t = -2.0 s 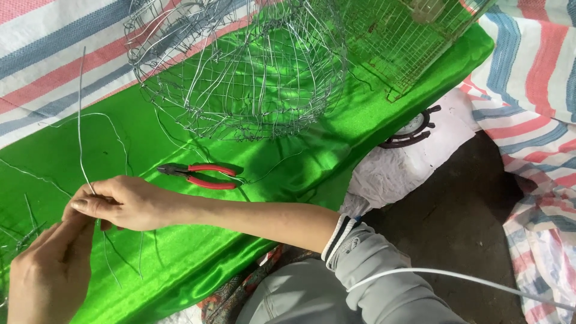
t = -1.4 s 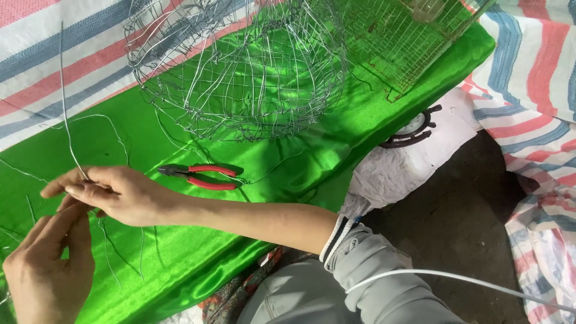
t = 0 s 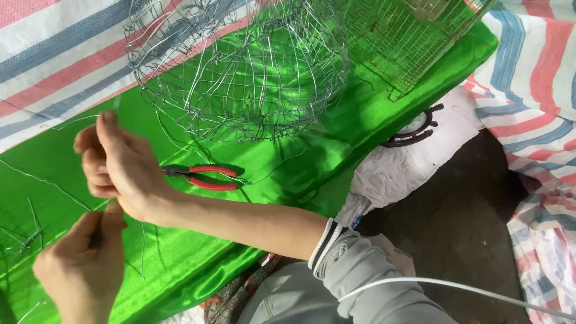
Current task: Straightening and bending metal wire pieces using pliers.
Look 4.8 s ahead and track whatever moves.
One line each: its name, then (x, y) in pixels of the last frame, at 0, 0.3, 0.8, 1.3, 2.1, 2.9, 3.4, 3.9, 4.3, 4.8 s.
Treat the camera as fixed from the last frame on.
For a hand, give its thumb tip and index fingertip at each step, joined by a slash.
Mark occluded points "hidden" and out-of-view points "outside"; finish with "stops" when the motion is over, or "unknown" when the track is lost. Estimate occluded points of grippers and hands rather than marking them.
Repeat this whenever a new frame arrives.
long silver wire with twisted joint: (114, 198) (90, 195) (104, 187) (121, 188) (133, 185) (134, 195) (147, 201) (146, 205) (164, 186) (159, 191)
left hand: (121, 208)/(122, 228) (94, 205)/(108, 242) (111, 194)/(112, 243) (125, 192)/(126, 231) (140, 195)/(137, 225) (137, 202)/(150, 221) (148, 213)/(150, 199) (115, 245)/(121, 227) (124, 252)/(137, 241) (146, 240)/(156, 227)
right hand: (104, 114)/(78, 151) (87, 84)/(87, 145) (105, 79)/(96, 130) (116, 69)/(120, 121) (122, 105)/(98, 117) (125, 125)/(119, 159) (124, 135)/(116, 163) (201, 74)/(176, 100) (237, 38)/(219, 77) (205, 32)/(189, 72)

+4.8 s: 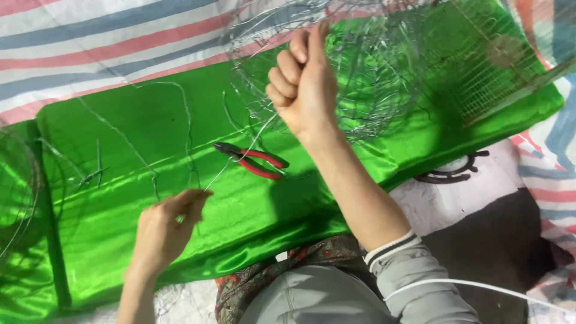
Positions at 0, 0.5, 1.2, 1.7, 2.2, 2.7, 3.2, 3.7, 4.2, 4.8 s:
long silver wire with twisted joint: (232, 159) (238, 164) (208, 159) (206, 162) (201, 157) (217, 156) (214, 158) (224, 159) (214, 155) (197, 165)
left hand: (200, 201)/(209, 193) (228, 178)/(240, 175) (202, 174)/(206, 169) (199, 173)/(200, 172) (201, 169)/(202, 169) (213, 165)/(228, 161) (215, 163)/(226, 154) (218, 162)/(215, 159) (212, 158)/(214, 146) (188, 153)/(191, 153)
right hand: (325, 27)/(299, 59) (315, 21)/(290, 60) (246, 87)/(229, 102) (246, 112)/(233, 126) (251, 89)/(231, 99) (217, 134)/(207, 134) (212, 149)/(199, 146) (229, 131)/(215, 135) (222, 149)/(202, 138) (247, 173)/(247, 157)

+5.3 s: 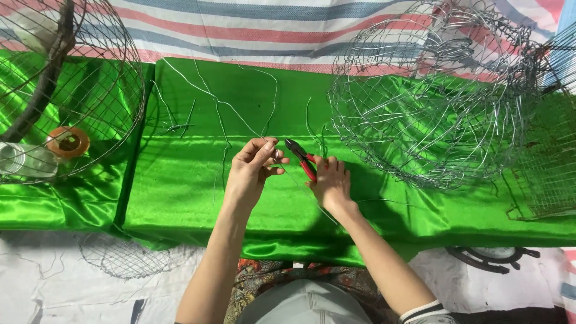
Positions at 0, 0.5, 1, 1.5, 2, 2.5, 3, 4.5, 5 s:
red-handled cutting pliers: (304, 160) (309, 162) (297, 193) (293, 177) (293, 179) (293, 181) (290, 188) (293, 178) (283, 187)
long silver wire with twisted joint: (273, 153) (282, 144) (271, 137) (275, 140) (273, 142) (270, 145) (265, 151) (268, 153) (261, 150)
left hand: (272, 143)/(275, 144) (290, 141)/(289, 140) (260, 129)/(260, 126) (265, 136)/(265, 130) (269, 141)/(268, 136) (262, 142)/(264, 140) (224, 127)/(250, 142) (228, 123)/(254, 144) (222, 109)/(247, 132)
right hand: (310, 185)/(318, 162) (308, 181)/(316, 170) (305, 215)/(309, 220) (291, 198)/(292, 204) (290, 193)/(295, 203) (291, 193)/(289, 194) (289, 201)/(283, 207) (298, 189)/(296, 182) (281, 203)/(273, 196)

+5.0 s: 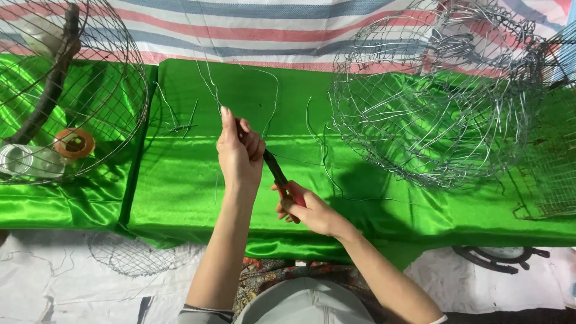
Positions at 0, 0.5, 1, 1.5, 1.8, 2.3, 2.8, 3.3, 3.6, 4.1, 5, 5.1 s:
red-handled cutting pliers: (284, 185) (287, 188) (289, 187) (293, 180) (292, 180) (294, 180) (294, 184) (294, 184) (294, 183) (298, 185) (300, 191) (299, 190)
long silver wire with twisted joint: (261, 148) (265, 150) (257, 143) (262, 148) (270, 147) (273, 153) (270, 150) (269, 155) (270, 158) (271, 162) stops
left hand: (221, 109)/(246, 131) (253, 110)/(275, 134) (245, 114)/(266, 141) (245, 137)/(267, 147) (268, 150)/(268, 144) (270, 158)/(266, 156) (269, 155)/(266, 159) (268, 158)/(265, 152) (268, 164)/(268, 167) (271, 170)/(268, 174) (269, 167)/(275, 186) (268, 165)/(274, 183)
right hand: (282, 202)/(274, 194) (280, 196)/(274, 202) (285, 193)/(273, 199) (287, 187)/(278, 195) (285, 186)/(283, 200) (288, 190)/(287, 197) (287, 194)/(288, 199) (290, 194)/(292, 199) (291, 194)/(297, 202) (299, 200)/(300, 194) (302, 203)/(303, 207) (303, 204)/(301, 202)

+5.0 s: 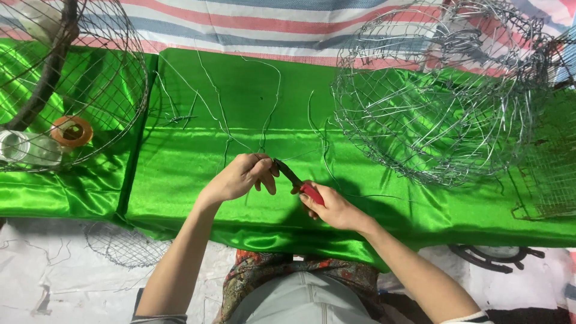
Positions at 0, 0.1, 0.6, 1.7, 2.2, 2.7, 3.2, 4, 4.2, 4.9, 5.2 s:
red-handled cutting pliers: (301, 185) (300, 185) (303, 184) (296, 176) (301, 176) (308, 175) (301, 169) (285, 170) (287, 169) (284, 163) (284, 155)
long silver wire with twisted joint: (272, 161) (271, 160) (273, 149) (273, 148) (273, 150) (277, 164) (264, 137) (261, 138) (263, 137) (266, 132) (262, 124)
left hand: (271, 160)/(276, 180) (270, 158)/(275, 177) (269, 153)/(276, 157) (274, 155)/(271, 158) (272, 155)/(272, 163) (271, 160)/(266, 173) (262, 142)/(263, 145) (256, 143)/(255, 143) (258, 145)/(256, 144) (263, 141)/(260, 141) (257, 126)/(262, 135)
right hand: (303, 198)/(304, 202) (303, 199)/(301, 196) (296, 191)/(296, 200) (295, 190)/(297, 194) (305, 191)/(301, 174) (315, 178)/(305, 161) (297, 181)/(290, 178) (282, 178)/(280, 174) (282, 176)/(283, 173) (277, 162)/(276, 175) (278, 170)/(284, 172)

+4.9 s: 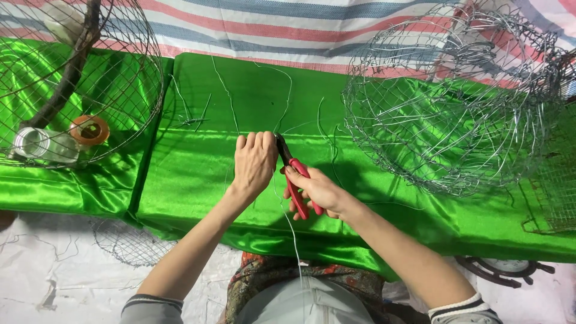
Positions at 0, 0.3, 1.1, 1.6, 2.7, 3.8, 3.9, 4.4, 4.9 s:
red-handled cutting pliers: (292, 168) (293, 161) (293, 161) (316, 138) (316, 171) (304, 177) (304, 179) (300, 178) (298, 175)
long silver wire with twisted joint: (276, 138) (272, 130) (274, 129) (276, 137) (263, 153) (278, 150) (280, 151) (275, 150) (270, 148)
left hand: (272, 146)/(270, 146) (268, 131)/(272, 140) (265, 126)/(277, 138) (279, 139)/(275, 131) (263, 161)/(270, 150) (274, 154)/(275, 151) (275, 157)/(276, 155) (269, 156)/(275, 155) (265, 153)/(270, 153)
right hand: (286, 167)/(284, 180) (286, 175)/(292, 177) (288, 170)/(285, 168) (309, 151)/(311, 152) (318, 179)/(303, 170) (302, 189)/(298, 185) (299, 190)/(296, 186) (296, 188)/(291, 184) (297, 187)/(291, 179)

